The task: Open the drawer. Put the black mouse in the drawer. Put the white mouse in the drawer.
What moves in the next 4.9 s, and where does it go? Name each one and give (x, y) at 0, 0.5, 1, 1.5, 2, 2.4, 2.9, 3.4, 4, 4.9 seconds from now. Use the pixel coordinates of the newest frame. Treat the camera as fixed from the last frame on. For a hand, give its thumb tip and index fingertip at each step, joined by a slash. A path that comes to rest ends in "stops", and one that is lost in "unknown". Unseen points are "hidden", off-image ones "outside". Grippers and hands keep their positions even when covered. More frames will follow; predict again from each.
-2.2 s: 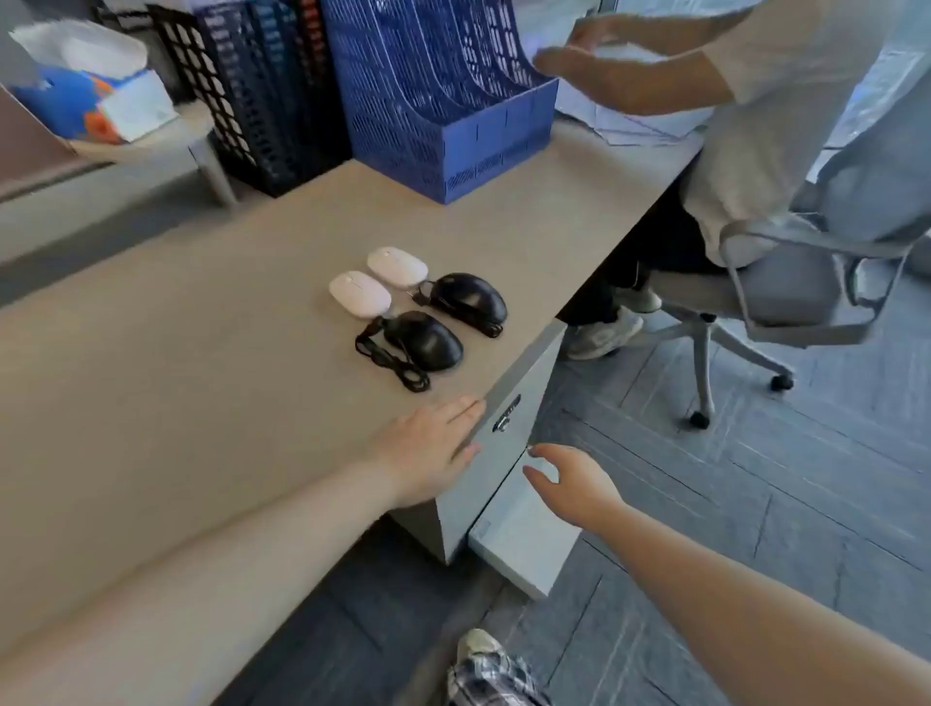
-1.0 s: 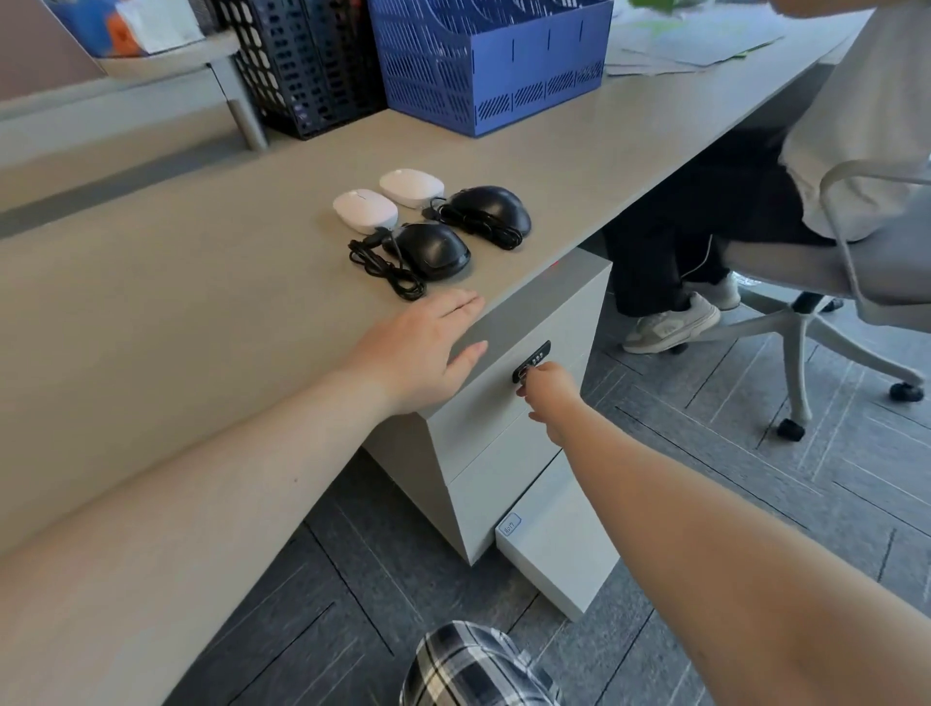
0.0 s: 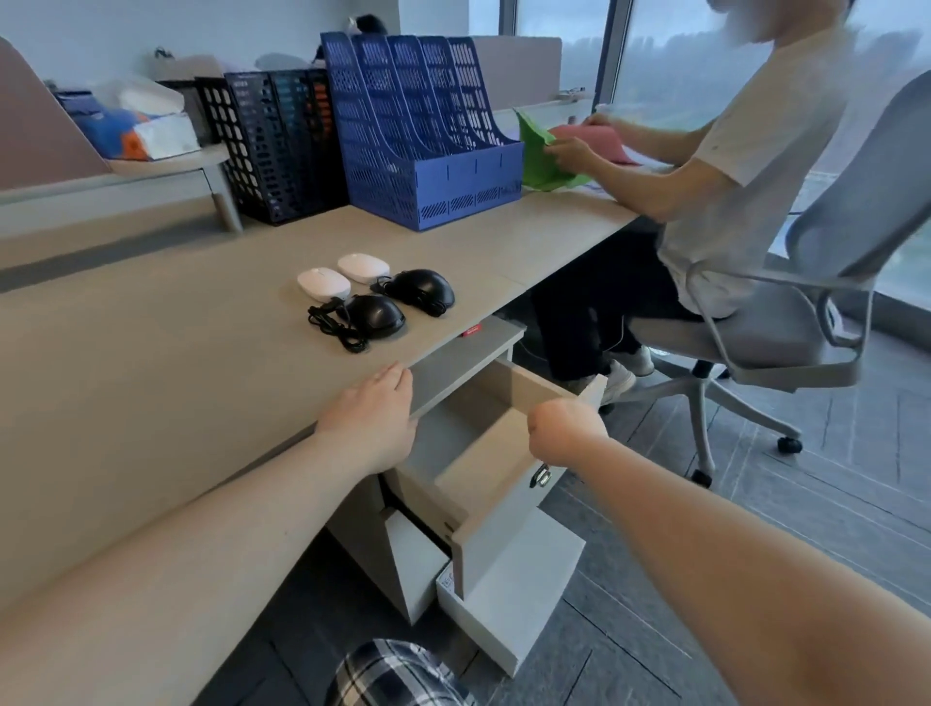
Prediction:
top cabinet drawer: (502, 466) (540, 504) (531, 500) stops
black wired mouse: (372, 316) (372, 316) (372, 316) (374, 318) (386, 319) (446, 349) (489, 450) (468, 460) (474, 466) (465, 463)
black wired mouse: (422, 290) (422, 290) (422, 290) (415, 291) (423, 305) (488, 332) (530, 425) (496, 438) stops
left hand: (418, 409)/(408, 357) (417, 422)/(406, 368) (405, 396)/(393, 367) (404, 333)/(372, 285) (412, 336)/(398, 291) (449, 367)/(466, 339) (488, 458)/(499, 441) (476, 478)/(476, 442) (479, 488)/(470, 433) (383, 327)/(368, 322)
right hand: (552, 434)/(546, 445) (628, 472)/(624, 481) (554, 428)/(549, 434) (408, 307)/(424, 266) (416, 311)/(421, 279) (483, 347)/(489, 309) (529, 437)/(527, 410) (496, 454)/(495, 419) (504, 455)/(500, 421) (397, 319)/(403, 300)

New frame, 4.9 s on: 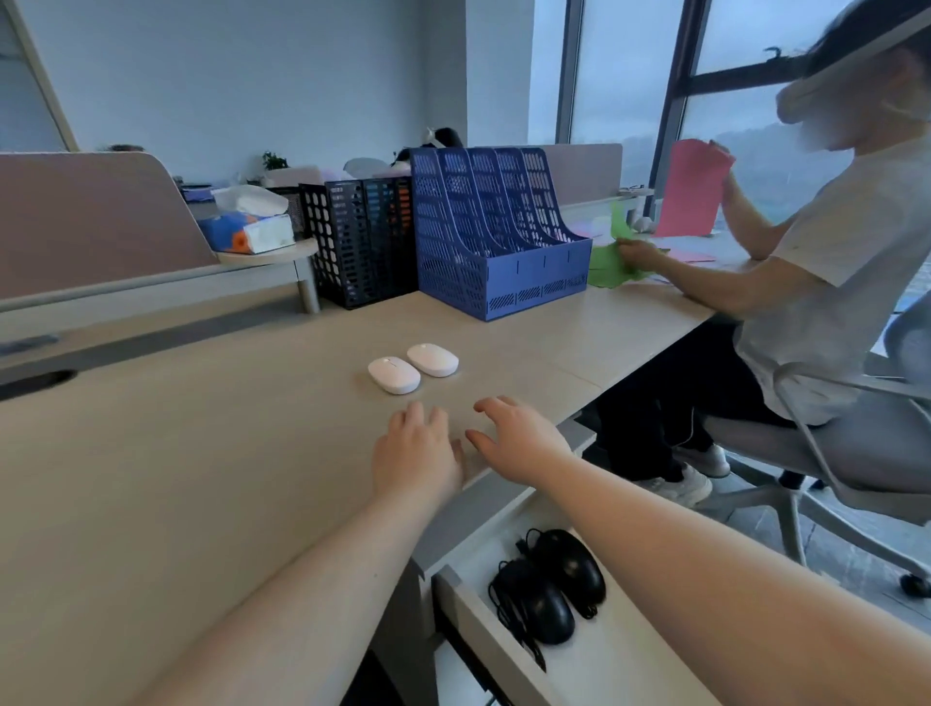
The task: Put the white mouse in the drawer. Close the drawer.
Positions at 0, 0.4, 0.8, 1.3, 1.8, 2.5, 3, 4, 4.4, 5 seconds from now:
top cabinet drawer: (596, 619) (596, 619) (596, 619) (596, 619) (596, 619) (596, 619) (596, 619) (596, 619) (581, 606) (557, 585)
white wireless mouse: (393, 374) (393, 374) (399, 373) (402, 385) (502, 459) (597, 621) (628, 686) (633, 699) stops
white wireless mouse: (432, 360) (432, 360) (427, 357) (444, 366) (538, 431) (633, 608) (652, 647) (663, 659) stops
left hand: (455, 434)/(438, 425) (419, 405)/(382, 377) (429, 379)/(382, 344) (432, 394)/(386, 354) (538, 466)/(480, 413) (633, 638)/(571, 551) outside/(605, 620) (606, 639)/(599, 608) (556, 544)/(554, 502) (485, 433)/(459, 413)
right hand: (469, 426)/(474, 403) (442, 396)/(464, 371) (420, 363)/(445, 336) (436, 373)/(460, 346) (532, 454)/(556, 413) (638, 636)/(643, 602) (653, 678)/(654, 630) (705, 626)/(702, 603) unknown

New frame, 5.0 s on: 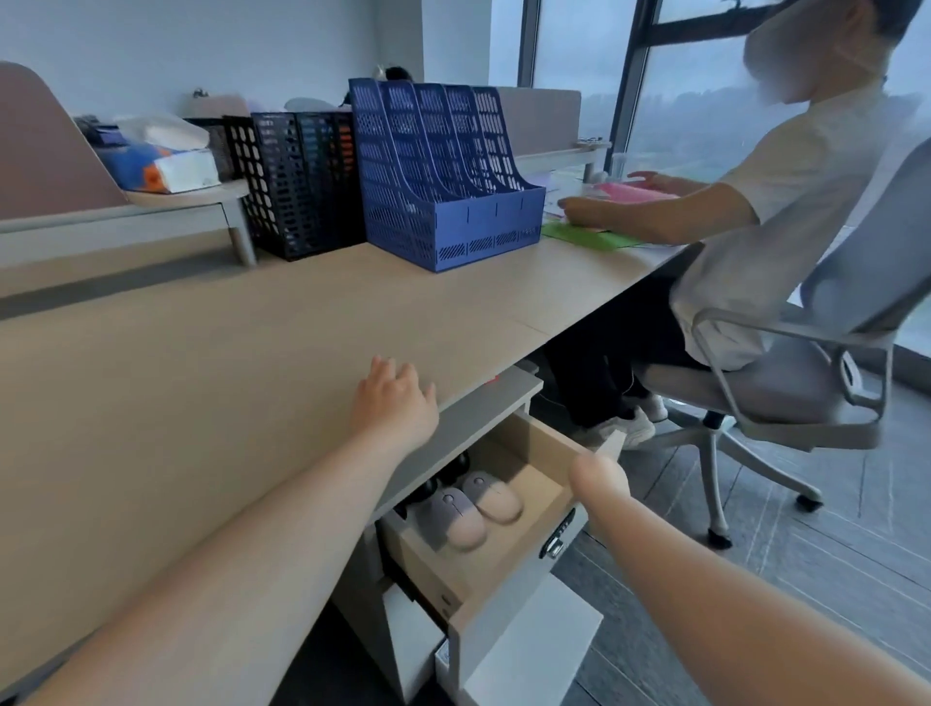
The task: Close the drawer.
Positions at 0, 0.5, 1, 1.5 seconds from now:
top cabinet drawer: (502, 524) (473, 503) (462, 487) (460, 478)
left hand: (427, 379)/(402, 361) (410, 364)/(382, 341) (413, 360)/(391, 338) (415, 359)/(393, 336)
right hand: (585, 459)/(587, 463) (515, 468)/(505, 464) (491, 441)/(484, 438) (501, 450)/(497, 433)

